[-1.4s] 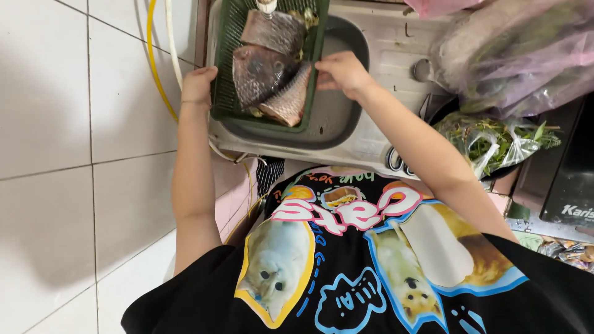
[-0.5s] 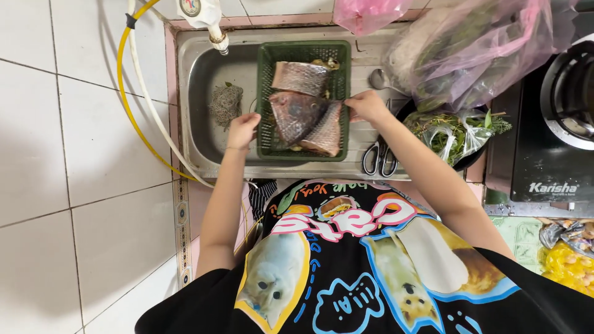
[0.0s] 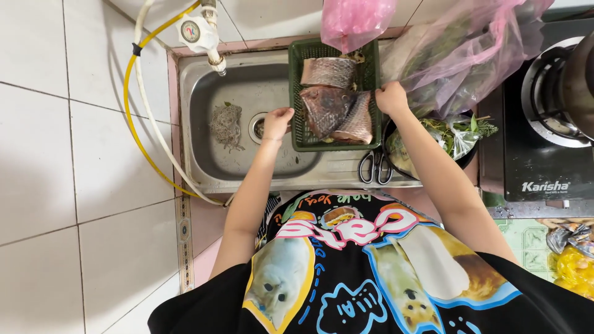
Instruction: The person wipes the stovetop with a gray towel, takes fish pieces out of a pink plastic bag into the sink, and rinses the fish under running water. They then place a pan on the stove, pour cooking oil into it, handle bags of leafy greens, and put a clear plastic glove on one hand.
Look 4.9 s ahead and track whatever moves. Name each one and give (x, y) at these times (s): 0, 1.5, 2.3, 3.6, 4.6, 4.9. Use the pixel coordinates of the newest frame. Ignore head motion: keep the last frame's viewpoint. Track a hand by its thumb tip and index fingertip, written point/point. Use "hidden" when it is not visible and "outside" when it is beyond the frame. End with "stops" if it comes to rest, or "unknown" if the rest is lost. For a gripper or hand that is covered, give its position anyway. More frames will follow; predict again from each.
green plastic basket of fish pieces: (334, 95) (352, 83) (352, 83) hidden hidden hidden
left hand: (292, 108)/(294, 109) (279, 105)/(273, 99) (347, 127)/(345, 109) outside outside outside
right hand: (376, 91)/(379, 93) (394, 168)/(393, 158) (461, 171)/(464, 161) outside outside outside

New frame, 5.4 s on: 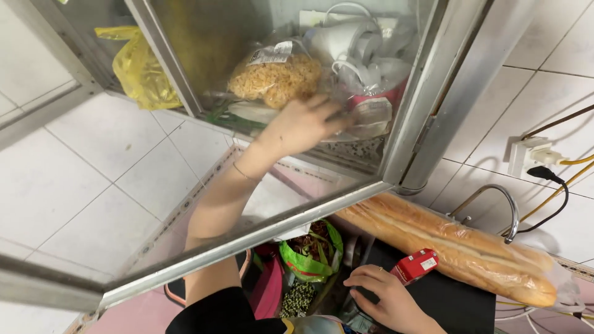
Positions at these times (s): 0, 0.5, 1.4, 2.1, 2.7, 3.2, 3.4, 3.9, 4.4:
aluminum-framed glass cabinet door: (223, 116) (223, 116) (223, 116) (223, 116) (223, 116) (192, 143) (256, 105) hidden hidden
folded paper banknotes: (369, 115) (263, 31) (234, 53) (234, 53) (234, 53) (234, 53) hidden hidden hidden
clear plastic glove: hidden hidden hidden hidden (131, 189) (245, 313) (286, 332) outside outside
left hand: (336, 126)/(352, 115) outside (363, 91)/(360, 89) unknown
right hand: (354, 294)/(348, 283) (361, 295)/(355, 286) (354, 290)/(348, 280) (326, 216)/(315, 195) (287, 271)/(279, 270) (236, 273)/(214, 255) outside/(288, 290) outside outside

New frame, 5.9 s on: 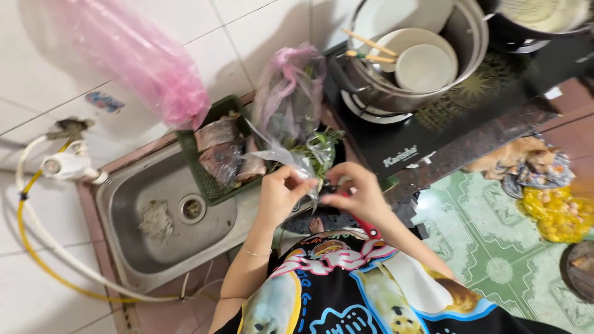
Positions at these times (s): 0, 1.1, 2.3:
clear plastic glove: (292, 165) (328, 162) (263, 176)
left hand: (311, 179)/(301, 180) (314, 183)/(320, 169) (247, 182)/(259, 161)
right hand: (326, 194)/(333, 178) (320, 196)/(316, 191) (291, 231)/(278, 227)

